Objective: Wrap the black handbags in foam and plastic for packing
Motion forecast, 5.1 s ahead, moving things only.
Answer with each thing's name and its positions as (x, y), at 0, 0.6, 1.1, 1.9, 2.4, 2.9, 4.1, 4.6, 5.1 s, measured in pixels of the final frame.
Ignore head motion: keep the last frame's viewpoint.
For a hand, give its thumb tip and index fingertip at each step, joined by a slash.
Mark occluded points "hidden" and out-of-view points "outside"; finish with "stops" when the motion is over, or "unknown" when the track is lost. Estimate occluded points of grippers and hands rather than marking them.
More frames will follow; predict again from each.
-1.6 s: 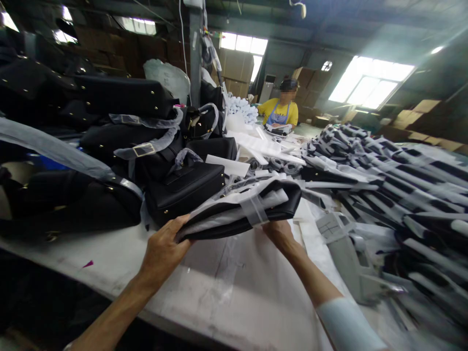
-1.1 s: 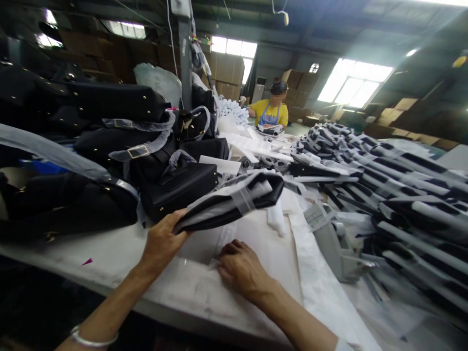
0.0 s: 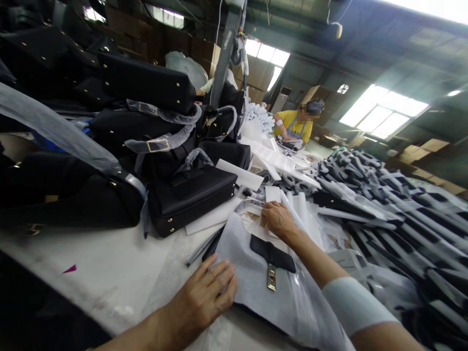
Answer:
black handbag in white foam wrap: (267, 273) (266, 273) (266, 276) (264, 272) (268, 273) (268, 275) (269, 277) (272, 278) (275, 283)
translucent wrapping strip: hidden hidden (217, 334) (241, 211) (235, 237) (224, 279) (224, 296) (223, 311) (225, 324)
left hand: (225, 295)/(237, 285) (228, 294)/(237, 284) (241, 247)/(242, 249) (248, 260)/(250, 247) (246, 258)/(248, 240) (235, 247)/(244, 236) (216, 292)/(234, 286) (220, 302)/(240, 300) (222, 334)/(238, 339)
right hand: (264, 217)/(263, 221) (244, 243)/(243, 227) (243, 240)/(246, 234) (240, 201)/(243, 201) unknown

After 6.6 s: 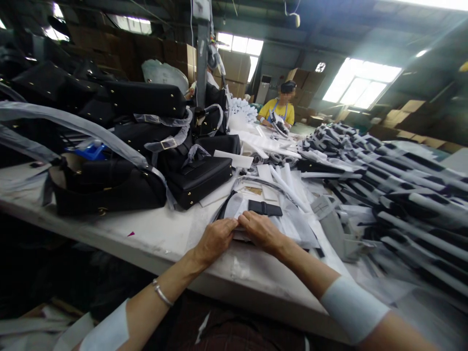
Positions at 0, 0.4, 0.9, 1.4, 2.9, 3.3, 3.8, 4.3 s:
translucent wrapping strip: (238, 224) (241, 246) (238, 244) (239, 241) (240, 218) (242, 223) (242, 236) (243, 239)
left hand: (231, 231)/(240, 228) (237, 237)/(242, 238) (237, 245)/(244, 237) (239, 239)/(245, 236) (229, 239)/(240, 211) (234, 235)/(241, 232) (241, 233)/(241, 234) (245, 236)/(246, 238)
right hand: (243, 228)/(240, 228) (255, 272)/(248, 268) (247, 272)/(245, 276) (244, 266)/(242, 276) (246, 217)/(248, 222) (247, 217)/(249, 222) (250, 257)/(248, 270) (254, 267)/(252, 280)

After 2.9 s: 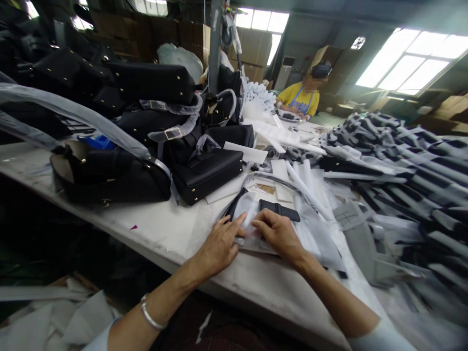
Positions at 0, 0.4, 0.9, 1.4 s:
black handbag in white foam wrap: (274, 220) (277, 220) (281, 221) (284, 222)
translucent wrapping strip: (247, 222) (250, 228) (248, 243) (249, 247)
left hand: (233, 244)/(248, 215) (239, 240)/(248, 238) (248, 238)/(247, 240) (252, 242)/(253, 245)
right hand: (255, 221)/(256, 228) (256, 222)/(257, 227) (256, 273)/(252, 287) (260, 285)/(257, 300)

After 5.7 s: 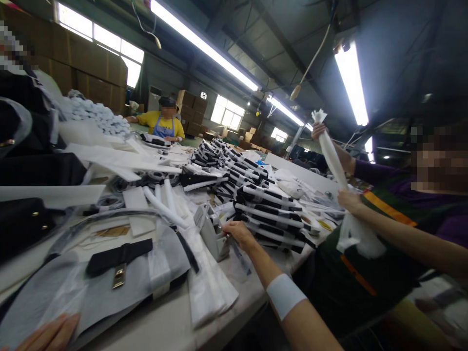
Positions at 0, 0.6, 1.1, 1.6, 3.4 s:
black handbag in white foam wrap: (110, 273) (110, 273) (110, 273) (110, 273) (127, 265)
translucent wrapping strip: hidden (54, 307) (49, 317) (51, 315) hidden
piece of clear tape: (222, 230) (231, 252) (158, 274) (58, 306) hidden
right hand: (221, 223)/(221, 228) (234, 245)/(240, 251) (159, 278)/(173, 283) (67, 310)/(73, 299) (263, 281)/(252, 267)

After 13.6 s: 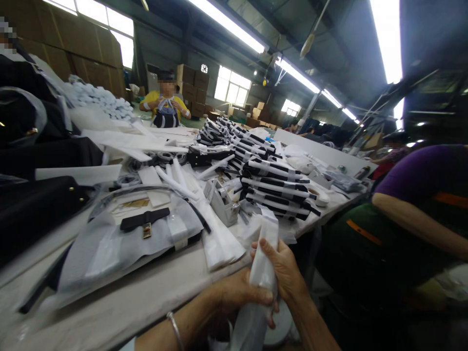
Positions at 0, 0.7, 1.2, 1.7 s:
bundle of white foam strips: (260, 283) (236, 297) (220, 292) (132, 247)
left hand: (273, 302)/(277, 302) (257, 261)/(258, 272) (264, 286)/(261, 289) (199, 232)/(201, 234)
right hand: (261, 239)/(261, 240) (286, 265)/(286, 270) (259, 306)/(250, 302) (220, 279)/(223, 284)

